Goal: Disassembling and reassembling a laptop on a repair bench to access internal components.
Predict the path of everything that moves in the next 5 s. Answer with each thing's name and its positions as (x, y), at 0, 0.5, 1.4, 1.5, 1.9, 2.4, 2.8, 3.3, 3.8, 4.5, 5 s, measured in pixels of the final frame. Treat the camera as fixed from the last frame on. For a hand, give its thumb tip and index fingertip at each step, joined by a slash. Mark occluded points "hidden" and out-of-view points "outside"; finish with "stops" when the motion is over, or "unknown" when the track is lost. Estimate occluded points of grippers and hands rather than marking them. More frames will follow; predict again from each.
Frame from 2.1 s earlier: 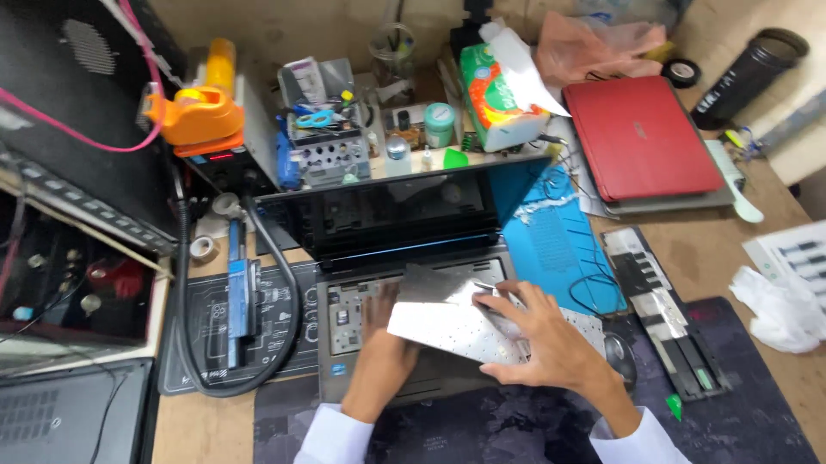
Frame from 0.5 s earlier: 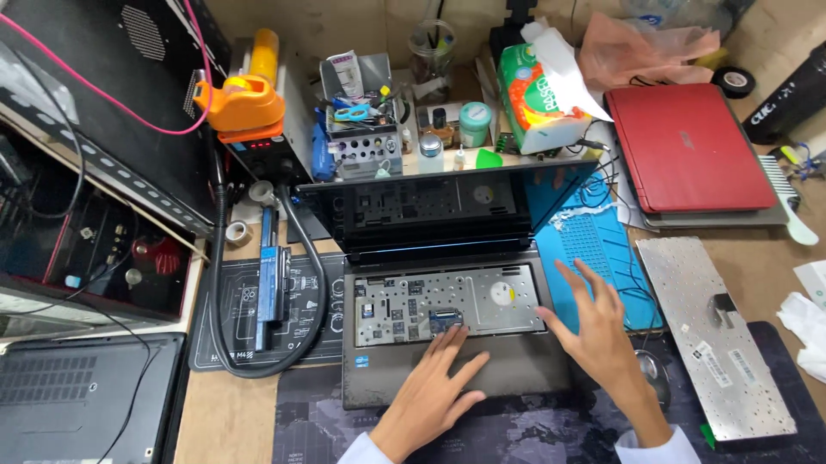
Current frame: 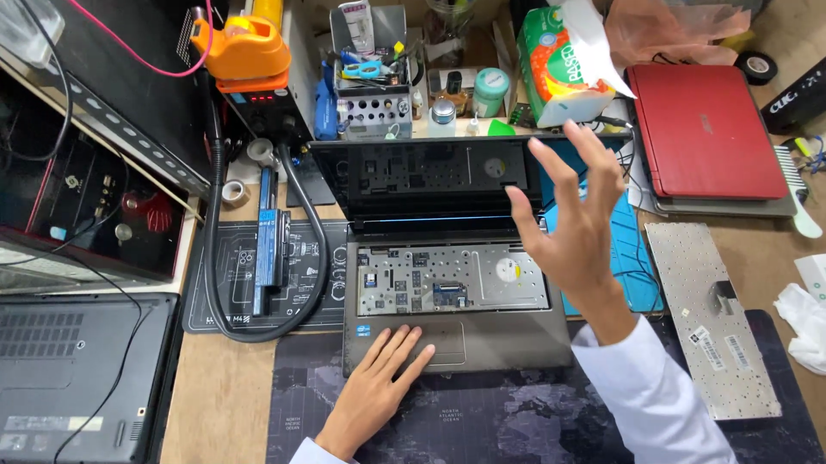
black Acer laptop: (452, 284) (461, 279) (458, 293) (457, 294) (459, 289) (469, 231) (467, 209) (466, 197) (464, 223) (457, 277) (456, 272)
left hand: (393, 364)/(432, 346) (384, 373)/(373, 336) (383, 366)/(387, 345) (385, 369)/(387, 348) (384, 361)/(377, 339) (382, 247)/(325, 193) (371, 219)/(318, 174) (355, 225)/(336, 203) (350, 231)/(332, 207) (367, 265)/(349, 260) (371, 256)/(349, 254)
right hand: (512, 187)/(534, 148) (490, 210)/(501, 184) (481, 371)/(485, 357) (481, 374)/(485, 357) (500, 362)/(516, 338) (572, 247)/(600, 214) (567, 220)/(587, 190) (571, 204)/(607, 165) (586, 212)/(590, 209) (548, 244)/(554, 244) (536, 248)/(566, 225)

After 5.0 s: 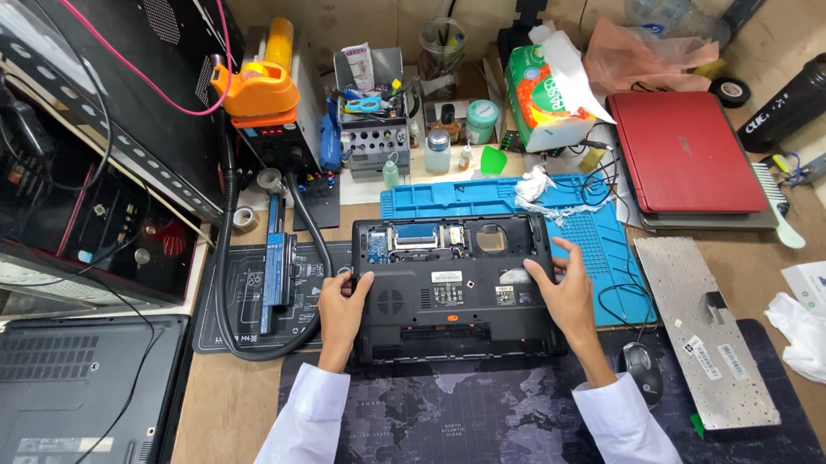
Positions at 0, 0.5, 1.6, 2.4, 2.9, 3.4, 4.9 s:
dark blue precision screwdriver: hidden hidden (345, 144) (348, 152) (518, 205) (522, 255) (408, 161)
left hand: (372, 275)/(352, 274) (373, 282)/(355, 275) (368, 240)/(366, 220) (363, 240)/(368, 224) (364, 244)/(370, 227) (443, 249)/(446, 241) (357, 231)/(369, 226)
right hand: (528, 263)/(556, 241) (516, 273)/(537, 246) (455, 252)/(455, 235) (357, 184)/(341, 158) (507, 204)/(509, 182) (539, 235)/(564, 221) (396, 169)/(400, 163)

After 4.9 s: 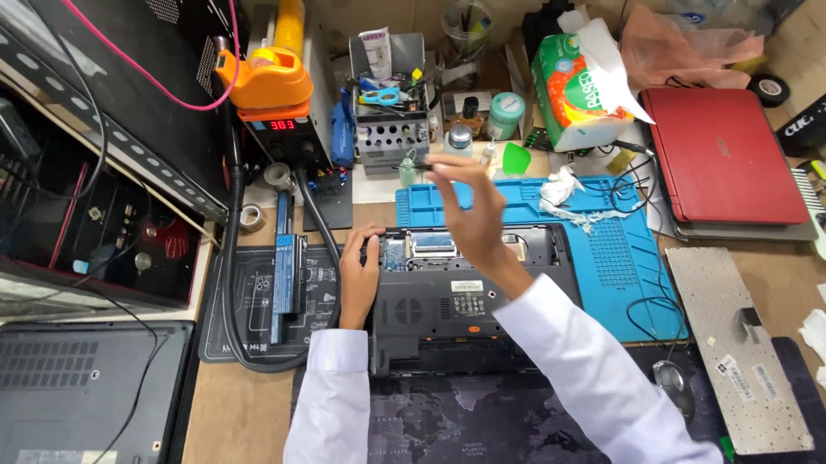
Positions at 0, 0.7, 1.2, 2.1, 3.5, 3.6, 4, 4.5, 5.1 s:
dark blue precision screwdriver: (432, 165) (362, 146) stops
thin metal tweezers: hidden hidden (426, 130) (425, 131) (497, 242) (496, 241) (496, 237) stops
left hand: (372, 237)/(385, 231) (368, 236)/(380, 230) (371, 236)/(382, 231) (372, 238)/(383, 233) (472, 248)/(478, 241) stops
right hand: (422, 176)/(429, 170) (365, 151)/(355, 153) (409, 153)/(406, 136) (424, 142)/(428, 140) (509, 244)/(502, 242) stops

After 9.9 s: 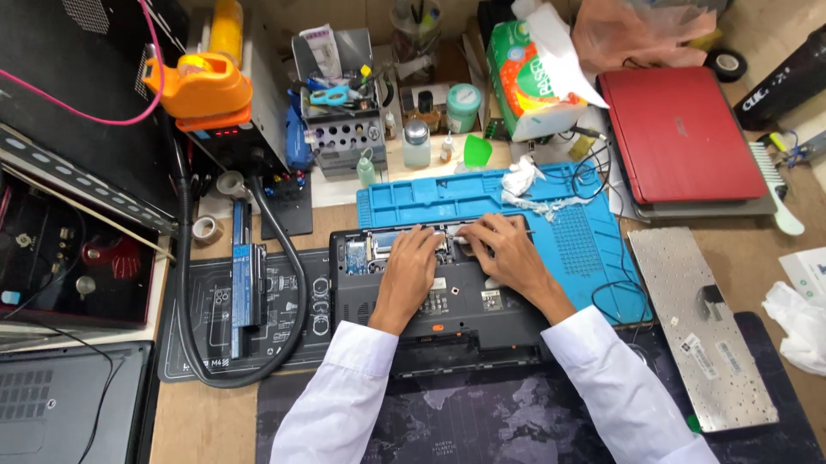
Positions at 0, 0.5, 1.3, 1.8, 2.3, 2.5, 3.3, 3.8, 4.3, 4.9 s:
thin metal tweezers: (456, 231) (459, 232) (457, 231) (457, 232) (459, 231) (456, 231) (463, 230) (465, 229) (460, 211) (366, 141)
left hand: (432, 252)/(446, 237) (432, 252)/(442, 244) (434, 255)/(447, 246) (435, 255)/(448, 246) (435, 253)/(448, 245) (436, 252)/(449, 242) (385, 254)/(397, 238) (343, 239)/(343, 218) (338, 239)/(342, 221) (335, 239)/(341, 223)
right hand: (469, 236)/(464, 235) (468, 243)/(461, 243) (468, 238)/(462, 245) (465, 239)/(457, 243) (467, 238)/(458, 242) (467, 236)/(457, 238) (476, 229)/(466, 225) (478, 227)/(468, 225) (459, 216)/(451, 214) (375, 145)/(375, 142)

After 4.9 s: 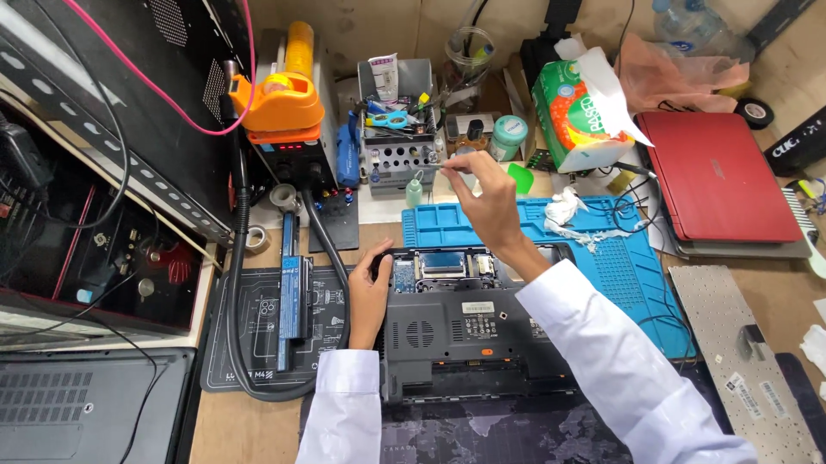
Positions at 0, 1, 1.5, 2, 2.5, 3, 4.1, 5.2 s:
dark blue precision screwdriver: (374, 168) (374, 168) (373, 182) (517, 207) (574, 225) (527, 225) (510, 225) (515, 227)
left hand: (388, 257)/(394, 241) (387, 255)/(394, 242) (386, 254)/(393, 240) (390, 259)/(398, 243) (446, 273)/(451, 257) (482, 261)/(489, 254) stops
right hand: (443, 170)/(445, 167) (393, 183)/(389, 175) (380, 182)/(373, 177) (532, 214)/(532, 200) (580, 228)/(619, 205) (535, 226)/(558, 203) (512, 208)/(535, 200) (521, 214)/(539, 205)

